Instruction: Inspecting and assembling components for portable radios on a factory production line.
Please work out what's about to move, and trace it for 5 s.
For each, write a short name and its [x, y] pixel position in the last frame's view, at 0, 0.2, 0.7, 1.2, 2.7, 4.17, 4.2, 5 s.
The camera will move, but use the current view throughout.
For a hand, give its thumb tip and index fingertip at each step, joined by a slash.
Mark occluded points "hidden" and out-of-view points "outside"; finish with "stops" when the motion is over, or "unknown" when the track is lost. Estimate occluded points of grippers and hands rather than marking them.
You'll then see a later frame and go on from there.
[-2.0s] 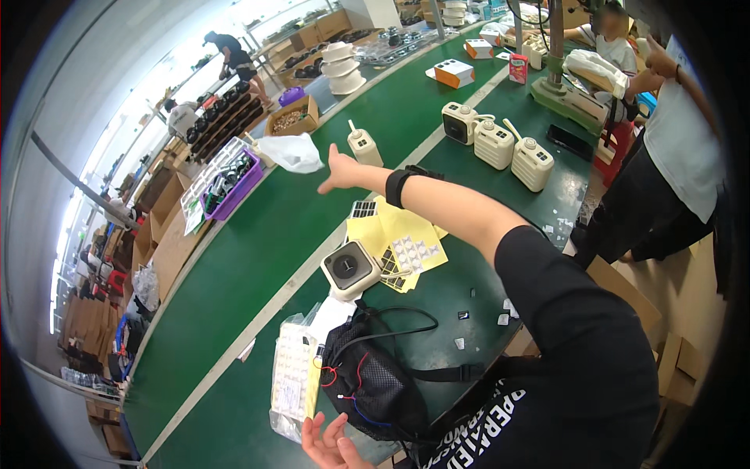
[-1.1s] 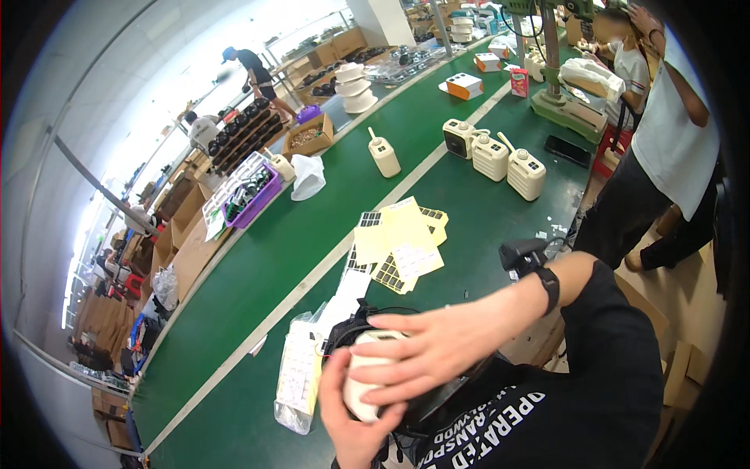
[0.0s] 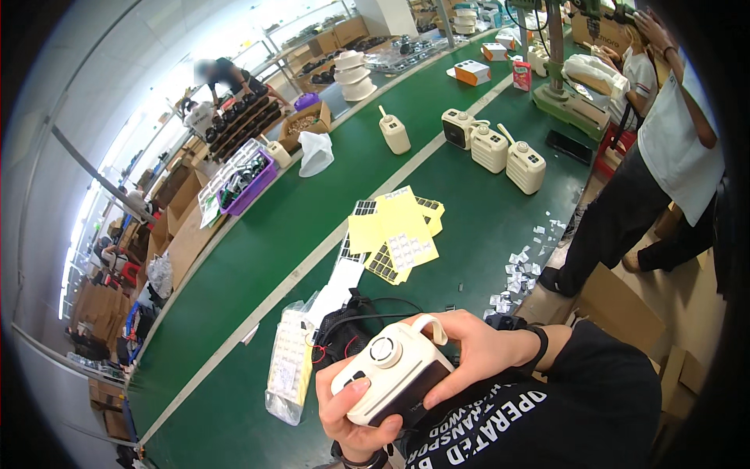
cream portable radio with strap: [393, 375] [389, 370] [392, 374] [386, 357] [381, 349] [387, 343] [384, 343] [398, 342]
left hand: [409, 416]/[354, 384] [402, 412]/[346, 379] [411, 421]/[354, 381] [344, 376]/[331, 339] [358, 393]/[298, 371] [355, 384]/[312, 353] [350, 381]/[312, 349] [357, 370]/[329, 339]
right hand: [427, 406]/[390, 339] [423, 402]/[391, 337] [426, 404]/[389, 336] [417, 341]/[381, 297] [406, 364]/[408, 356] [406, 368]/[413, 359] [409, 372]/[418, 363] [404, 360]/[402, 342]

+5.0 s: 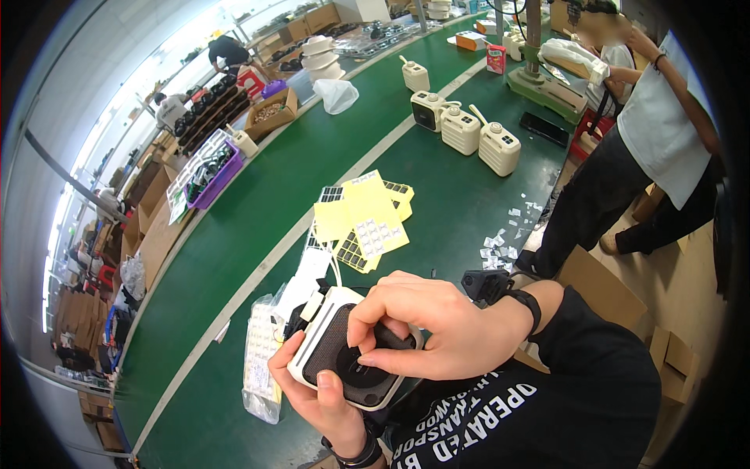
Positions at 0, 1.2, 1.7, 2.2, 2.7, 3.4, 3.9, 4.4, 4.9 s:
cream portable radio with strap: [352, 349] [339, 351] [320, 333] [328, 328] [336, 341] [362, 341] [388, 355] stops
left hand: [323, 370]/[294, 336] [288, 380]/[287, 337] [289, 350]/[312, 314] [286, 348]/[314, 311] [316, 380]/[301, 332] [352, 385]/[311, 335] [393, 386]/[320, 345] [402, 391]/[310, 353] [353, 389]/[331, 349]
right hand: [373, 359]/[367, 339] [362, 294]/[319, 286] [346, 380]/[332, 284] [343, 374]/[336, 274] [364, 391]/[350, 284] [400, 275]/[356, 281] [387, 322]/[356, 311] [400, 330]/[368, 317] [397, 319]/[360, 313]

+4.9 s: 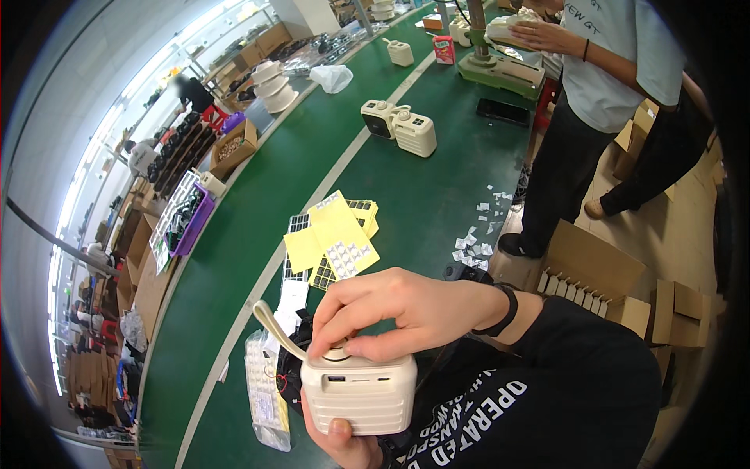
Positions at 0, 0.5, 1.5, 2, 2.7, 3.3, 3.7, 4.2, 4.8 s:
cream portable radio with strap: [359, 387] [370, 390] [360, 390] [359, 399] [362, 387] [364, 379] [355, 378] [347, 371] [353, 384]
left hand: [336, 416]/[316, 379] [357, 432]/[302, 383] [340, 422]/[307, 377] [328, 426]/[318, 372] [357, 420]/[301, 381] [355, 411]/[306, 367] [362, 404]/[301, 368] [292, 408]/[279, 347] [294, 390]/[299, 342]
right hand: [355, 352]/[316, 354] [380, 376]/[305, 332] [357, 362]/[325, 359] [352, 370]/[310, 359] [330, 349]/[321, 353] [335, 363]/[330, 347] [333, 359]/[304, 335] [366, 383]/[335, 322] [364, 394]/[336, 341]

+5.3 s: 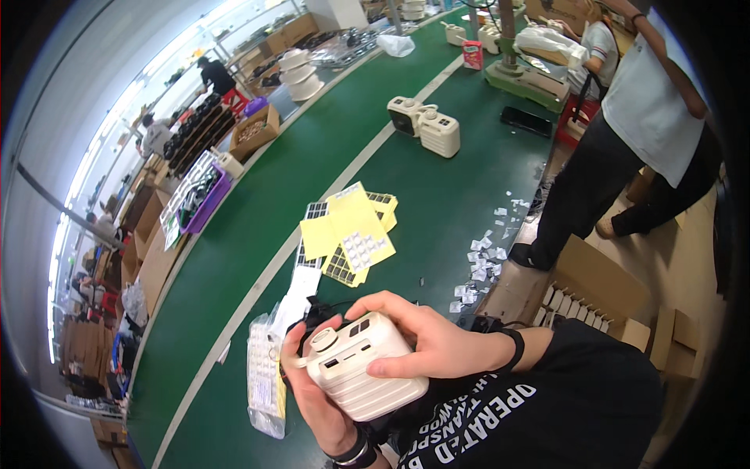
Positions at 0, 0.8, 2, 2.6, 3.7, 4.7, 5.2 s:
cream portable radio with strap: [367, 366] [364, 372] [407, 402] hidden [500, 127] hidden hidden
left hand: [304, 372]/[301, 326] [318, 403]/[301, 352] [354, 414]/[360, 386] [344, 383]/[350, 368] [277, 411]/[268, 392] unknown
right hand: [372, 375]/[352, 322] [376, 345]/[338, 313] [405, 377]/[372, 363] [385, 371]/[348, 321] [499, 188]/[517, 166] [428, 257]/[440, 231] [430, 259]/[441, 232]

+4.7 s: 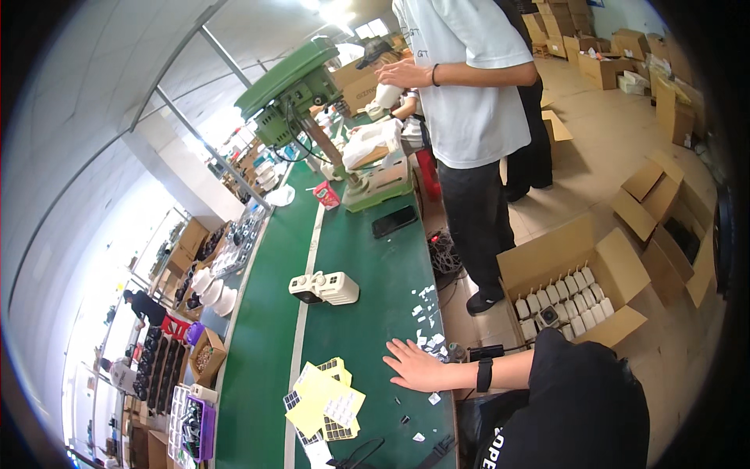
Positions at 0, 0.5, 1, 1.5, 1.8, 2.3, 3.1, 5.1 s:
right hand: [394, 380]/[388, 356] [396, 380]/[389, 356] [407, 364]/[394, 347] [406, 359]/[394, 341] [403, 377]/[391, 357] [515, 344]/[511, 331] [588, 351]/[590, 350] [547, 357]/[562, 342]

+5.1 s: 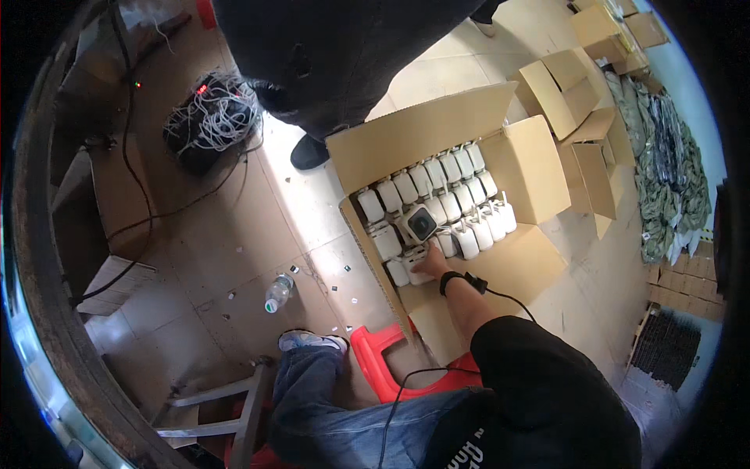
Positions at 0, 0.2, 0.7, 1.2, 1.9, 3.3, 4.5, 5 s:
cream portable radio with strap: [416, 266] [414, 269] [435, 276] hidden hidden hidden hidden hidden
cream portable radio with strap: [465, 240] [465, 240] hidden hidden hidden [463, 241] [453, 239] [450, 283]
right hand: [410, 271]/[428, 245] [412, 274]/[427, 251] [437, 276]/[435, 246] outside/[91, 445] unknown

